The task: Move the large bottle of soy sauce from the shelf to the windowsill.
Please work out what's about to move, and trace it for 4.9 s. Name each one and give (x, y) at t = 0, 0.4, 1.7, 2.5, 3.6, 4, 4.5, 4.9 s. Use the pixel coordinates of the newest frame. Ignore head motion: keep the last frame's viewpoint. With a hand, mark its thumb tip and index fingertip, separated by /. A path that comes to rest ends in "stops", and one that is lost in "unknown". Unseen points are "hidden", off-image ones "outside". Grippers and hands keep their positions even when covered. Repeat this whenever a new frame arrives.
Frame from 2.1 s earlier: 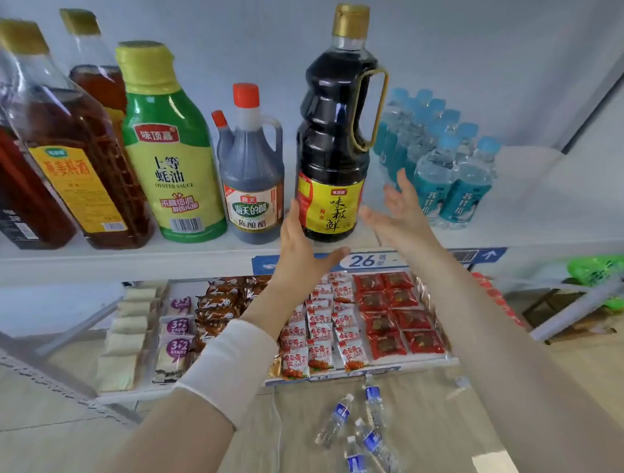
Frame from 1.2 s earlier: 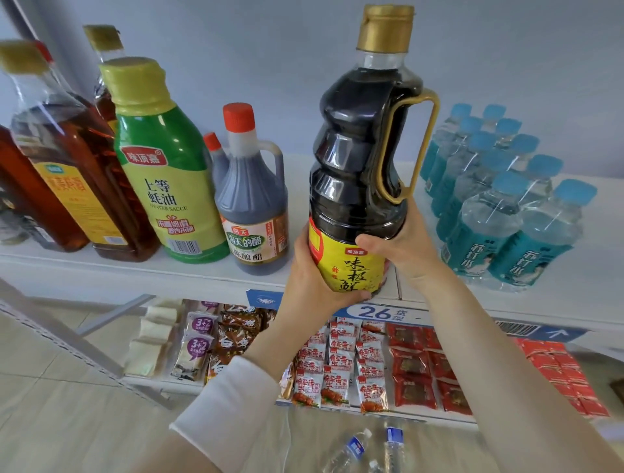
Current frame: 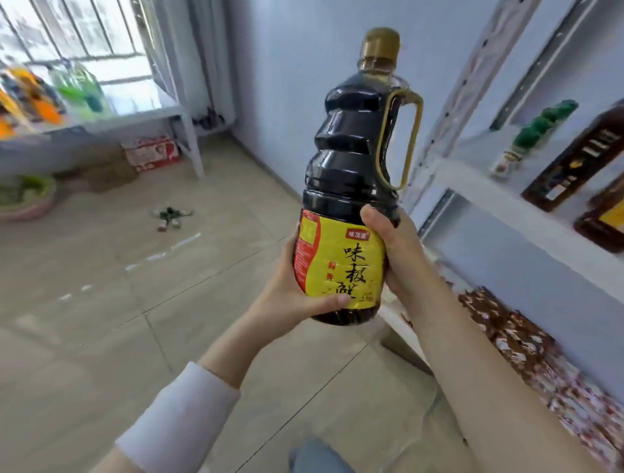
large soy sauce bottle with gold cap: (355, 190) (213, 99) outside outside outside outside outside outside
left hand: (356, 304)/(314, 233) (232, 176)/(207, 151) (48, 14)/(28, 10) outside outside outside outside outside
right hand: (354, 214)/(350, 199) (219, 113)/(224, 114) outside outside outside outside outside outside

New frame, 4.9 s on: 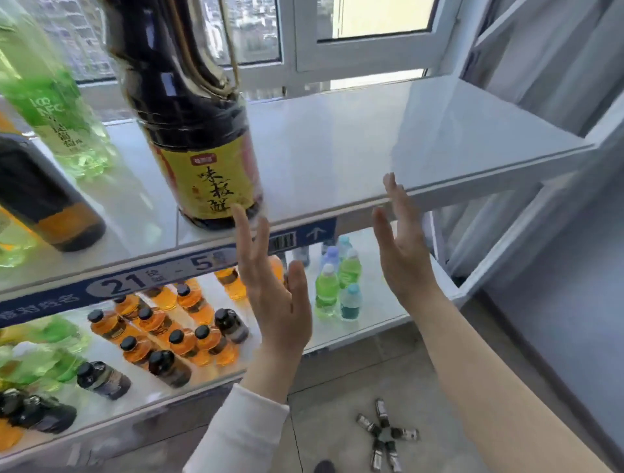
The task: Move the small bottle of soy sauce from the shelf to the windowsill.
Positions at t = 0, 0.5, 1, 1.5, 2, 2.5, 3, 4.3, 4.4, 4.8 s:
left hand: (291, 247)/(264, 213) outside unknown
right hand: (380, 207)/(386, 172) outside unknown

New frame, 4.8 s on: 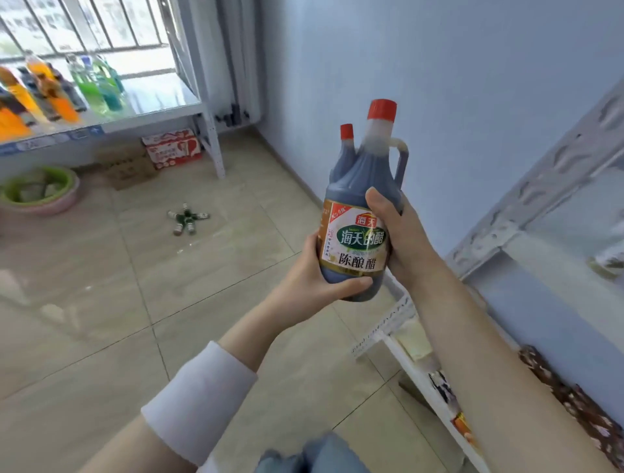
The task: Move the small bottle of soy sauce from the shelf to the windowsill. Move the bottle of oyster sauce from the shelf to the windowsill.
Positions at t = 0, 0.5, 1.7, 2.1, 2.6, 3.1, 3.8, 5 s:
small dark sauce bottle with red cap and spout: (361, 213) (238, 102) outside outside outside outside outside hidden
left hand: (366, 281)/(340, 232) (255, 147)/(234, 127) (86, 14)/(71, 10) outside outside outside outside (135, 19)/(142, 7)
right hand: (360, 195)/(352, 183) (227, 80)/(237, 91) outside outside outside outside outside (147, 13)/(164, 6)

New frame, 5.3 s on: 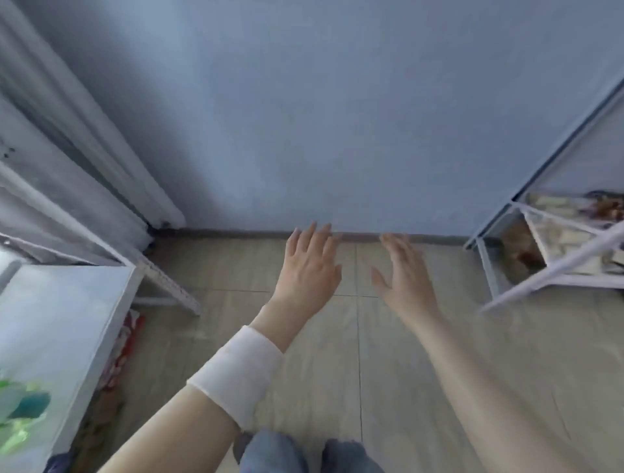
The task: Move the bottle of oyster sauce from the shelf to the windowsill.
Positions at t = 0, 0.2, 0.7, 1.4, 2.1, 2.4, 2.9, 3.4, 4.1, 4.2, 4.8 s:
left hand: (333, 277)/(333, 244) (463, 286)/(472, 251) outside outside outside outside outside outside outside outside outside
right hand: (370, 266)/(381, 238) (497, 292)/(511, 277) outside outside outside outside outside outside outside outside outside

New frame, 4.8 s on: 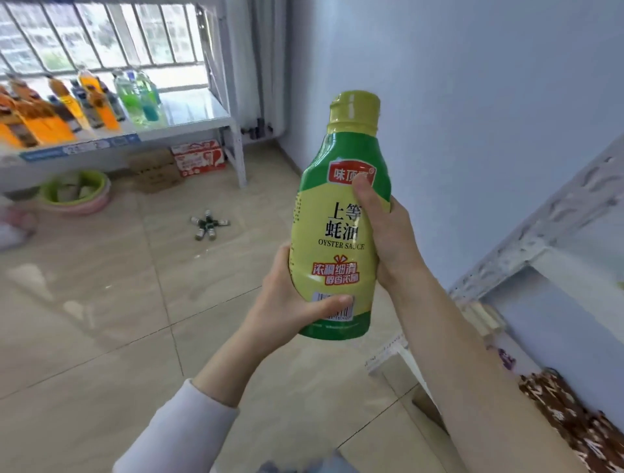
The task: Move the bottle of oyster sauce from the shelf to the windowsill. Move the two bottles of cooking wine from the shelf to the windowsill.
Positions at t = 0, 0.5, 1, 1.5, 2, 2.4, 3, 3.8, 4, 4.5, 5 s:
green oyster sauce bottle: (340, 222) (230, 137) (190, 75) (147, 20) outside outside outside outside stops
left hand: (352, 302)/(319, 247) (243, 167)/(218, 152) (197, 87)/(180, 87) (148, 28)/(136, 28) outside outside outside outside outside outside (166, 28)/(170, 18)
right hand: (351, 184)/(337, 190) (219, 93)/(221, 112) (178, 34)/(183, 56) outside/(141, 6) outside outside outside outside outside outside (181, 25)/(196, 17)

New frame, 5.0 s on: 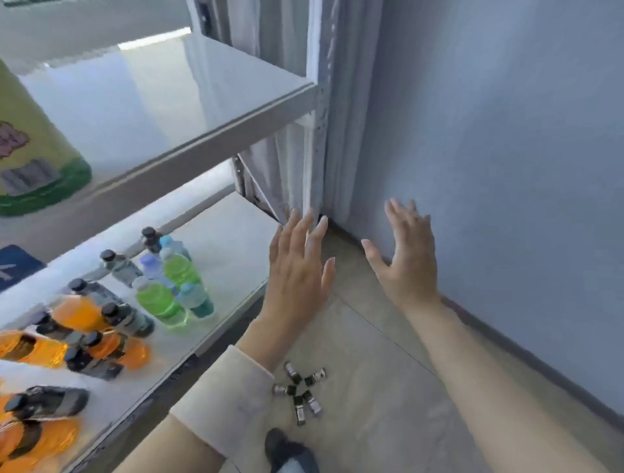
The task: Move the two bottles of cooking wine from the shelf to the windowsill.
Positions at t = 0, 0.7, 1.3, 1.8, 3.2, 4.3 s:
left hand: (329, 257)/(322, 221) outside unknown
right hand: (364, 238)/(385, 202) outside unknown

